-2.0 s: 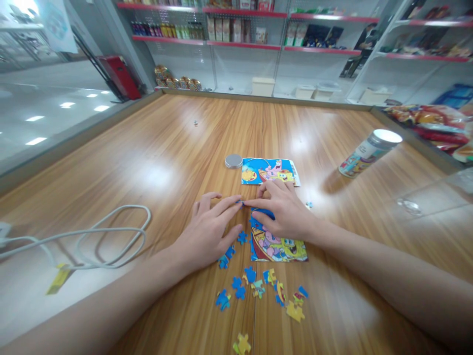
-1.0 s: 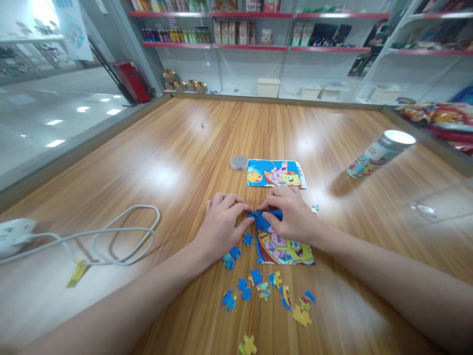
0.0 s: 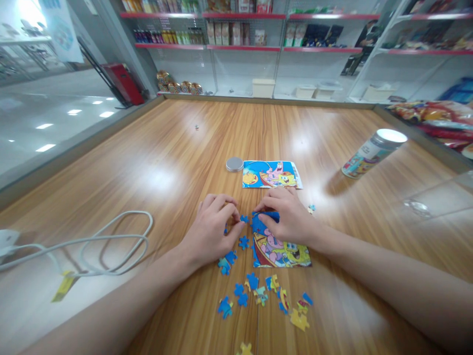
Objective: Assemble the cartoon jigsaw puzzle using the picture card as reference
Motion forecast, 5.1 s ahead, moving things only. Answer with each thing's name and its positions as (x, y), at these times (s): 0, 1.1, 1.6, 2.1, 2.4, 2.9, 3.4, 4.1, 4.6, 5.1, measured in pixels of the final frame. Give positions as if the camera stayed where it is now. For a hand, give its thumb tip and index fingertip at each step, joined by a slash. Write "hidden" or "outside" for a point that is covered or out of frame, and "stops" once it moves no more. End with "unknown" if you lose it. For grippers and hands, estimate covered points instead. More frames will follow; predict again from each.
blue puzzle piece with pale line: (245, 219) (232, 213) stops
left hand: (241, 223)/(239, 220) (230, 173)/(233, 174) (245, 215)/(243, 212) (222, 231)/(209, 219) (217, 236)/(206, 221) (213, 230)/(205, 215) (229, 224)/(220, 215) (232, 220)/(231, 217) (232, 221)/(229, 215) (223, 224)/(219, 220)
right hand: (262, 216)/(259, 215) (258, 222)/(256, 221) (245, 244)/(246, 237) (282, 188)/(281, 192) (296, 184)/(296, 189) (314, 214)/(311, 207) (261, 209)/(267, 213) (263, 203)/(269, 210) stops

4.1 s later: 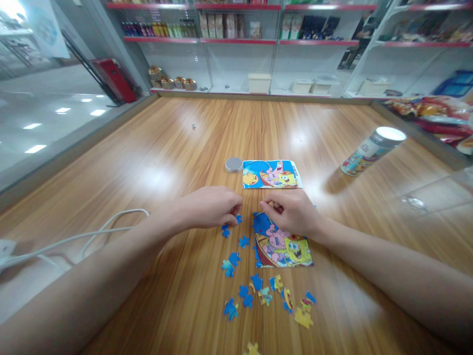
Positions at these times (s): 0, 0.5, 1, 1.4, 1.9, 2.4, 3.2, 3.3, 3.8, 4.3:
blue puzzle piece: (225, 232) (225, 232) (225, 232) (232, 232) (240, 228) hidden hidden hidden (231, 226) (231, 226)
blue puzzle piece: (244, 242) (244, 242) (244, 242) (244, 242) (244, 242) (244, 242) (244, 231) (245, 227) (249, 219) (245, 217)
left hand: (234, 222)/(233, 219) (233, 223)/(230, 216) (225, 226)/(221, 221) (229, 239)/(227, 229) (229, 216)/(233, 218) (235, 230)/(235, 231) (238, 231)/(240, 228) (239, 229)/(240, 225) (246, 223)/(239, 215) (241, 219)/(240, 214)
right hand: (265, 204)/(270, 211) (266, 204)/(270, 210) (265, 203)/(269, 210) (265, 204)/(270, 210) (265, 204)/(269, 210) (265, 203)/(270, 210) (265, 204)/(270, 211) (265, 204)/(271, 210) (267, 203)/(271, 210) (271, 194)/(277, 203)

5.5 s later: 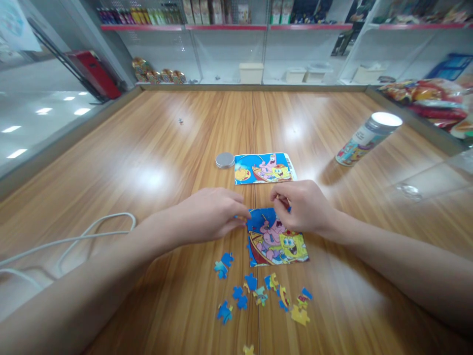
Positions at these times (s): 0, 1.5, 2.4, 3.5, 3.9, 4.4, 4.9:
left hand: (242, 222)/(245, 224) (244, 233)/(238, 239) (246, 231)/(244, 236) (253, 213)/(253, 212) (251, 208)/(252, 209) (253, 214)/(247, 212) (252, 215)/(251, 214)
right hand: (279, 202)/(277, 203) (261, 216)/(258, 214) (272, 223)/(266, 213) (268, 219)/(275, 225) stops

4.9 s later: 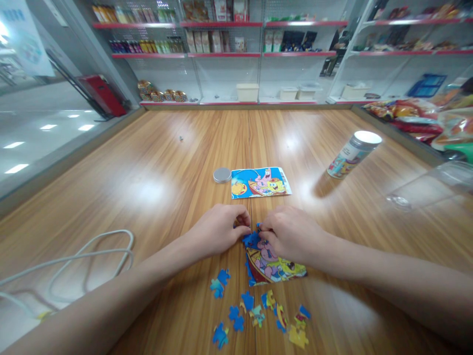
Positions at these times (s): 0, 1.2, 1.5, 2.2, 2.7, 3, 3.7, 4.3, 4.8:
blue edge puzzle piece: (259, 226) (257, 228) (245, 217) stops
left hand: (248, 230)/(247, 228) (250, 228)/(256, 232) (239, 210)/(245, 213) (235, 217)/(237, 218) (237, 218)/(238, 218) (239, 218)/(240, 219) (250, 245)/(232, 243) (219, 229)/(204, 226) (210, 236)/(210, 227)
right hand: (262, 234)/(271, 240) (253, 237)/(262, 232) (252, 239)/(265, 233) (249, 217)/(248, 218) (251, 217)/(253, 215) (250, 216)/(252, 215) (262, 237)/(261, 224) (256, 215)/(254, 213) (260, 213)/(255, 213)

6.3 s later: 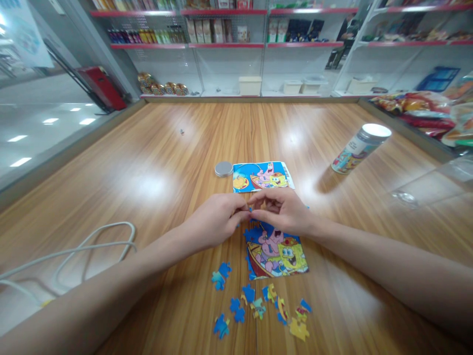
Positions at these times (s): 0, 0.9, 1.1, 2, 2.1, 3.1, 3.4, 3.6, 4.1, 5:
blue puzzle piece with pale line: (250, 210) (256, 229) (256, 229) (256, 223) stops
blue edge puzzle piece: (246, 211) (246, 211) (246, 211) (246, 213) (248, 210) (247, 223) (246, 223) (246, 222) (248, 214) (254, 217)
left hand: (247, 212)/(245, 220) (254, 250)/(249, 251) (254, 250)/(250, 250) (236, 209)/(238, 203) (244, 211)/(247, 207) (241, 224)/(239, 223) (241, 224)/(239, 221) (241, 221)/(239, 222) (246, 217)/(240, 220) (253, 216)/(254, 214)
right hand: (253, 215)/(249, 206) (256, 218)/(259, 219) (257, 220)/(257, 213) (262, 214)/(259, 208) (261, 218)/(256, 209) (259, 220)/(251, 211) (259, 220)/(251, 210) (259, 221)/(251, 211) (257, 221)/(251, 213) (257, 208)/(259, 217)

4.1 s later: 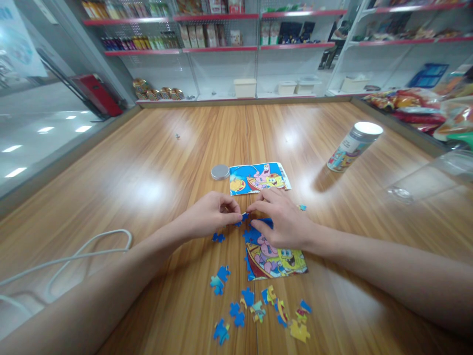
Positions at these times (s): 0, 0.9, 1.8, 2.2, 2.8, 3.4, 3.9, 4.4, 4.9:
blue puzzle piece: (218, 222) (218, 222) (218, 222) (218, 222) (218, 222) (218, 222) (218, 222) (218, 222) (228, 229)
left hand: (243, 219)/(238, 222) (251, 217)/(251, 216) (236, 210)/(239, 210) (229, 222)/(228, 211) (233, 214)/(239, 216) (228, 194)/(232, 194) (221, 197)/(220, 199) (206, 238)/(207, 233) (220, 232)/(228, 239)
right hand: (255, 223)/(249, 215) (254, 210)/(256, 219) (260, 199)/(258, 211) (257, 212)/(248, 208) (274, 203)/(258, 205) (275, 202)/(259, 204) (262, 211)/(256, 213) stops

